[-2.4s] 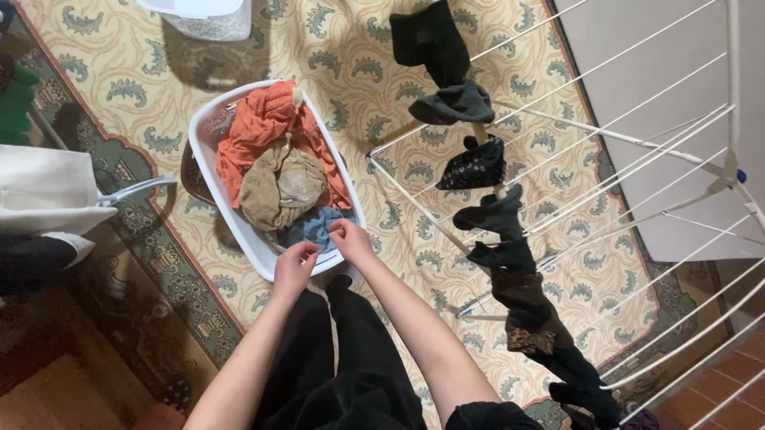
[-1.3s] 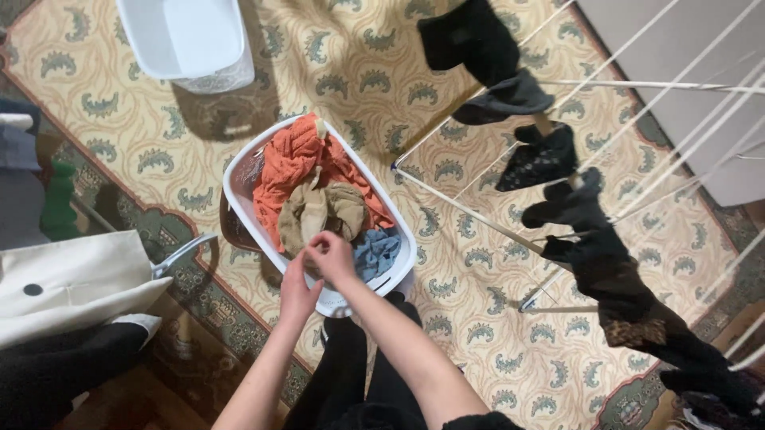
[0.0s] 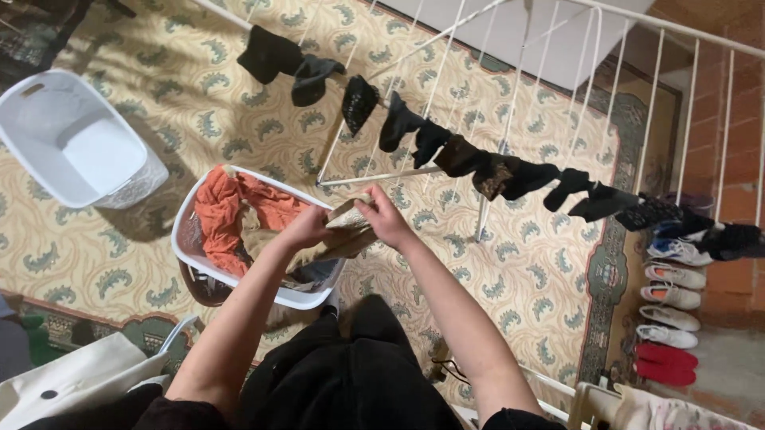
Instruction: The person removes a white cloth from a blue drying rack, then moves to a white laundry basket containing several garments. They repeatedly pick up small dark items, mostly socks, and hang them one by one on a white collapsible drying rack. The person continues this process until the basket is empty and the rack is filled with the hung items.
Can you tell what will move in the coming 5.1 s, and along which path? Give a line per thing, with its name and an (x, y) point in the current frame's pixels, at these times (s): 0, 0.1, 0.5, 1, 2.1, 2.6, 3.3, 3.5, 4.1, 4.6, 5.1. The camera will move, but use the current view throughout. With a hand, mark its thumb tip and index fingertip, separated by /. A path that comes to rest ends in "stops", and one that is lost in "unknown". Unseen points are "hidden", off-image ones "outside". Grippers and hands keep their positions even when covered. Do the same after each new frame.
beige trousers: (337, 232) (353, 228) (398, 224) (441, 239) (436, 253) (340, 238) (280, 246) (320, 254) stops
white folding drying rack with dark socks: (490, 84) (490, 84) (490, 84) (490, 84) (490, 84) (490, 84) (490, 84) (490, 84) (490, 84) (475, 93) (467, 103)
left hand: (343, 238)/(333, 227) (351, 231)/(339, 221) (390, 222)/(396, 207) (408, 199)/(410, 182) (492, 256)/(494, 241) (368, 253)/(364, 242) (259, 215)/(245, 195) (293, 183)/(291, 163) (422, 105)/(427, 94) (457, 74)/(451, 45) (444, 60)/(440, 63)
right hand: (358, 202)/(363, 201) (378, 200)/(384, 198) (458, 236)/(481, 221) (554, 272)/(579, 236) (504, 310)/(500, 276) (376, 274)/(366, 242) (283, 232)/(280, 211) (313, 197)/(306, 180) (449, 114)/(444, 102) (577, 83)/(598, 69) (588, 86)/(577, 92)

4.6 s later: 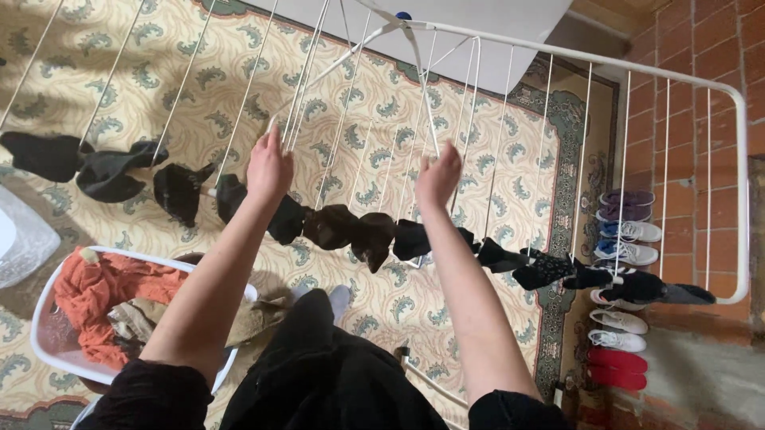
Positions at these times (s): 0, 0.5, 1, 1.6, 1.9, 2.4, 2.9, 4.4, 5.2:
white folding drying rack with dark socks: (368, 137) (372, 138) (374, 134) (378, 114) (378, 118) (377, 117) (375, 117) (338, 67) (328, 13)
left hand: (289, 157)/(274, 126) (297, 124)/(297, 127) (303, 121)/(301, 115) (295, 76)/(301, 80) (294, 73)/(301, 79) (298, 77)/(305, 82) (299, 77)/(307, 86) (251, 9)/(256, 15) outside
right hand: (427, 158)/(447, 141) (462, 141)/(454, 146) (465, 131)/(454, 135) (468, 111)/(457, 116) (467, 114)/(457, 116) (469, 115)/(458, 117) (471, 118)/(460, 120) (426, 46)/(418, 49) outside

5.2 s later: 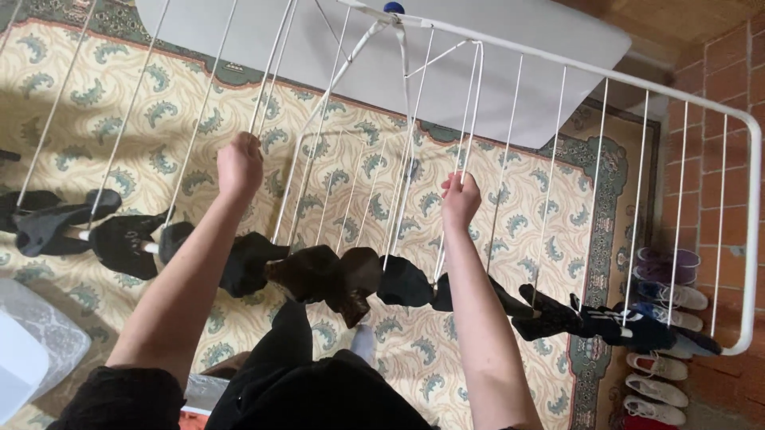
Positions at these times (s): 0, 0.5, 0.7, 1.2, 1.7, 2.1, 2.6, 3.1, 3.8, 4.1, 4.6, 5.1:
white folding drying rack with dark socks: (356, 149) (353, 150) (355, 148) (356, 156) (318, 153) (275, 154) (271, 152) (273, 162) (273, 164) (264, 174) (275, 184) (316, 185)
left hand: (253, 144)/(260, 148) (252, 142)/(259, 149) (256, 145)/(263, 152) (257, 143)/(263, 149) (212, 148)/(219, 153) (168, 151)/(172, 156) (170, 151)/(174, 156) (172, 159)/(172, 161) (166, 179)/(153, 156) (154, 204)/(151, 185) (180, 207)/(161, 177) (203, 201)/(203, 170)
right hand: (458, 176)/(449, 178) (457, 180)/(445, 179) (459, 181)/(448, 178) (463, 181)/(451, 180) (425, 180)/(414, 180) (379, 172)/(371, 173) (377, 172)/(373, 171) (380, 186)/(375, 182) (377, 176)/(379, 178) (377, 174)/(370, 179) (392, 186)/(377, 206) (428, 190)/(411, 209)

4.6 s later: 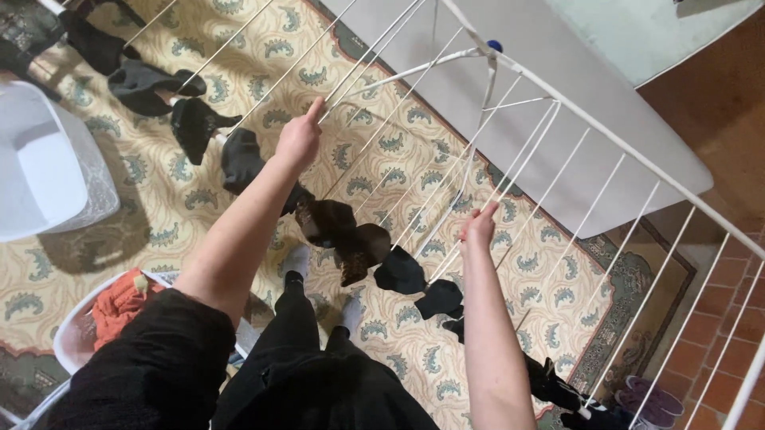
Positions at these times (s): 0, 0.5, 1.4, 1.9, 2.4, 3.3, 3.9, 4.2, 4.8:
white folding drying rack with dark socks: (404, 153) (434, 167) (430, 166) (451, 183) (470, 215) (470, 216) (469, 219) (474, 218) (469, 225)
left hand: (320, 133)/(322, 102) (347, 137)/(360, 113) (351, 128)/(352, 139) (373, 158)/(376, 167) (398, 195)/(399, 204) (404, 204)/(406, 209) (407, 210)/(404, 210) (406, 212)/(404, 212) (398, 254)/(402, 233)
right hand: (496, 202)/(472, 213) (525, 220)/(499, 229) (527, 220)/(498, 230) (539, 242)/(505, 249) (556, 271)/(526, 278) (563, 282)/(531, 283) (559, 292)/(553, 289) (560, 289)/(553, 287) (550, 309)/(573, 298)

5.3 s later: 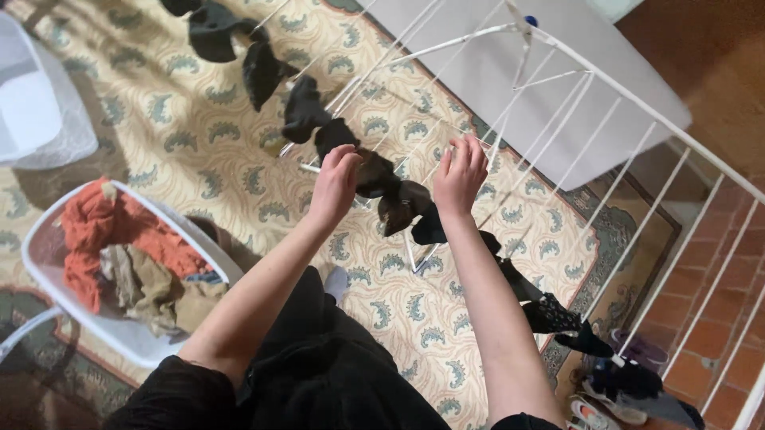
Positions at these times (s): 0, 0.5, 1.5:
beige trousers: (173, 299) (173, 299) (161, 309)
left hand: (355, 164)/(360, 161) (215, 205)/(219, 199) (141, 312)/(142, 307)
right hand: (447, 151)/(452, 142) (269, 200)/(259, 194) (205, 326)/(204, 297)

